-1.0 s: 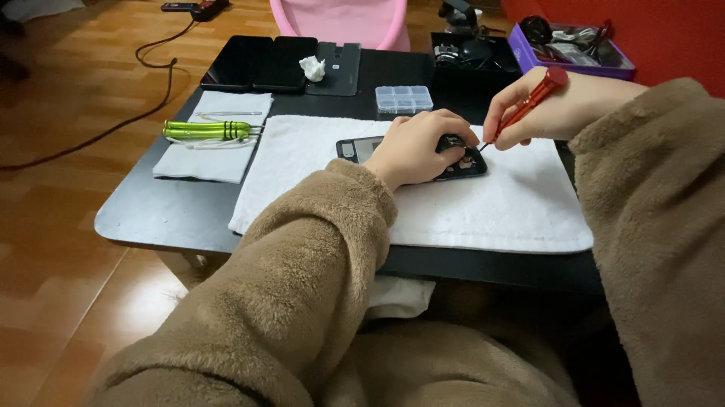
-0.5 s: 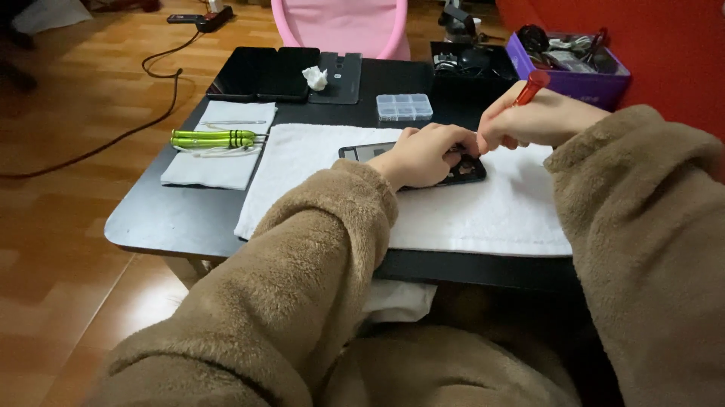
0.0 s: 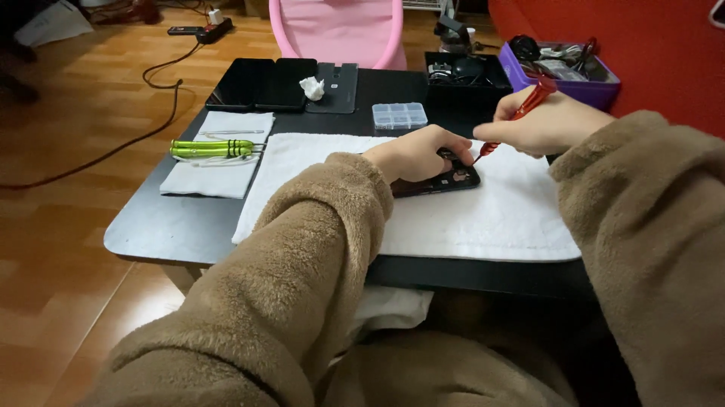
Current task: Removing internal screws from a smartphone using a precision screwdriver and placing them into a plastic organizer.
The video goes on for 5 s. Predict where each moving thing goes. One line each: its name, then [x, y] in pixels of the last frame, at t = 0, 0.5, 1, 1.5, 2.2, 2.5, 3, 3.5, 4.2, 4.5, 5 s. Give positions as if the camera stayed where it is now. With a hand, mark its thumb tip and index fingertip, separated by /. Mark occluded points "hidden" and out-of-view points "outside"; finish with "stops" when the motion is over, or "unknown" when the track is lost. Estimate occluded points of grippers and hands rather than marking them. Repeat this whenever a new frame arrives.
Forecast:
red precision screwdriver: [515, 116] [510, 114] [569, 124] [567, 128] [571, 130] [572, 130] [574, 132] [569, 131] stops
clear plastic compartment organizer: [399, 115] [399, 115] [399, 115] [399, 115] [399, 115] [399, 115] [399, 115] [399, 115] [407, 117] [412, 116] [415, 117]
left hand: [448, 164]/[470, 166] [448, 165]/[474, 162] [474, 159]/[469, 167] [470, 155]/[474, 154] [473, 158]/[471, 161] [470, 157]/[468, 161] [409, 110]/[409, 117] [382, 117]/[380, 111] [388, 125]/[390, 109] [380, 117]/[383, 126] [370, 111]/[383, 127]
right hand: [482, 145]/[503, 147] [493, 157]/[483, 153] [530, 149]/[546, 135] [529, 152]/[541, 143] [531, 149]/[545, 139] [532, 148]/[544, 138] [534, 150]/[546, 138] [531, 151]/[542, 139] stops

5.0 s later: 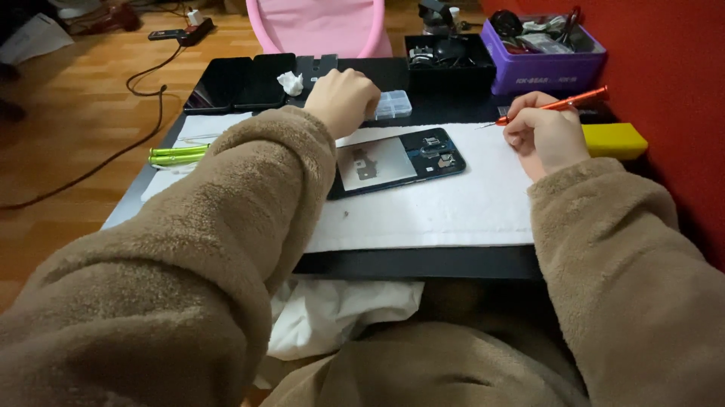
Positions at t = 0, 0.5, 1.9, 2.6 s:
clear plastic compartment organizer: [389, 105] [395, 100] [405, 97] [399, 97]
left hand: [349, 102]/[364, 118] [373, 107]/[378, 113] [381, 109]/[377, 102] [385, 109]/[380, 93]
right hand: [511, 133]/[520, 119] [509, 134]/[519, 121] [506, 133]/[503, 118] [506, 135]/[513, 122]

